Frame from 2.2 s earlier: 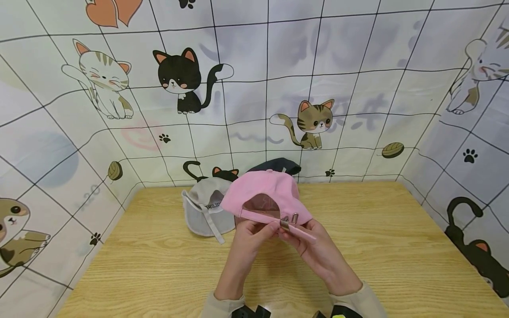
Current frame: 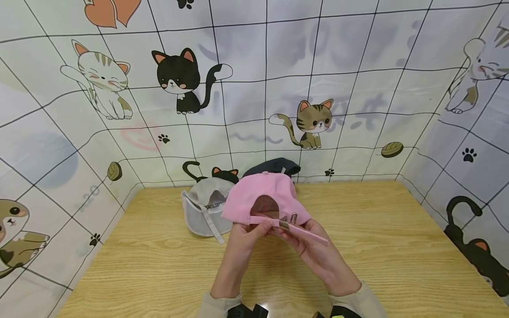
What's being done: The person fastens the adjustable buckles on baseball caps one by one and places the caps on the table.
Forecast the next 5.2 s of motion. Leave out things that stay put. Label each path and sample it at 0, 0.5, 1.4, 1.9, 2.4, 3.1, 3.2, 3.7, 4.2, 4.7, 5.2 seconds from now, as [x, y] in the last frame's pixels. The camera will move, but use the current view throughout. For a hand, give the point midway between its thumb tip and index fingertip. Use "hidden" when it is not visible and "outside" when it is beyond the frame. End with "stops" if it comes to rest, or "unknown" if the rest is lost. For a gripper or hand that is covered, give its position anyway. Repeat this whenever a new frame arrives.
left hand: [272, 220] [274, 220] [272, 216] [269, 213] [270, 213] [271, 213] [272, 213] [274, 213] [274, 217] [232, 202] [232, 203]
right hand: [289, 220] [287, 222] [286, 223] [283, 226] [285, 224] [285, 224] [286, 224] [289, 222] [290, 222] [295, 222] [301, 216]

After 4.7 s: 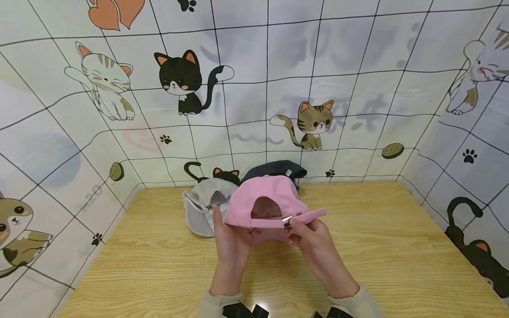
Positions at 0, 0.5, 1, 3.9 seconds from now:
pink baseball cap: [268, 202] [266, 205] [269, 206] [282, 222]
left hand: [234, 202] [233, 203] [242, 208] [254, 215]
right hand: [295, 222] [301, 216] [317, 206] unknown

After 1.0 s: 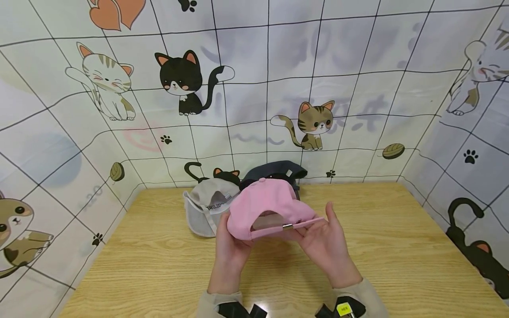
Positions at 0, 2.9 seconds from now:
pink baseball cap: [270, 207] [283, 222]
left hand: [242, 208] [254, 215]

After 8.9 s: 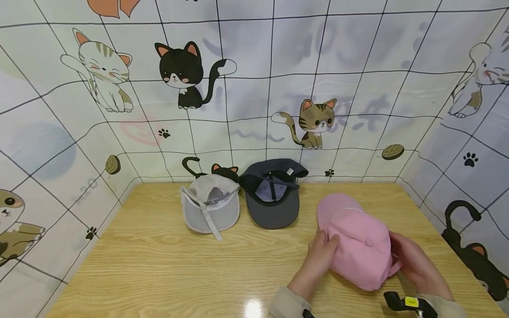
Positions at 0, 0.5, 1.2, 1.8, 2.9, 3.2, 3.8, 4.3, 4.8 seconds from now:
left hand: [334, 232] [336, 230] [296, 212] [240, 206] [200, 221] [194, 225] [189, 228] [187, 223] [192, 216]

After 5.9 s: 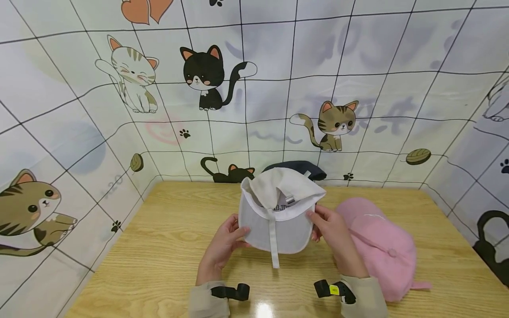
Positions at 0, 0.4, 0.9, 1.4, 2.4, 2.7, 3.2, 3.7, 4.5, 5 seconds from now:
light grey baseball cap: [278, 209] [284, 213] [288, 193] [288, 201] [286, 215] [287, 217] [288, 218] [289, 214] [293, 221] [292, 220]
left hand: [252, 224] [255, 225] [261, 212] [263, 206] [269, 211] [267, 210] [264, 207] [257, 207] [262, 208] [262, 209]
right hand: [309, 211] [314, 211] [320, 210] [322, 206] [321, 204] [326, 209] [324, 205] [326, 204] [336, 205] unknown

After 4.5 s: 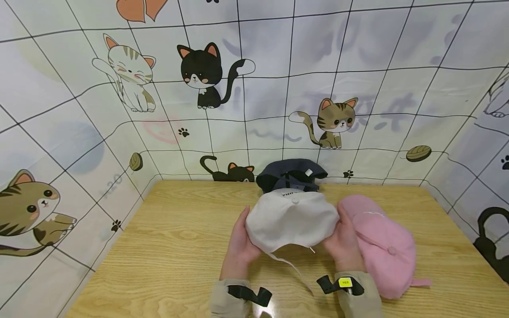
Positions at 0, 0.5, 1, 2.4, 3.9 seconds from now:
light grey baseball cap: [292, 219] [291, 218] [290, 218] [274, 209] [277, 207]
left hand: [261, 207] [261, 207] [255, 205] [246, 199] [275, 228]

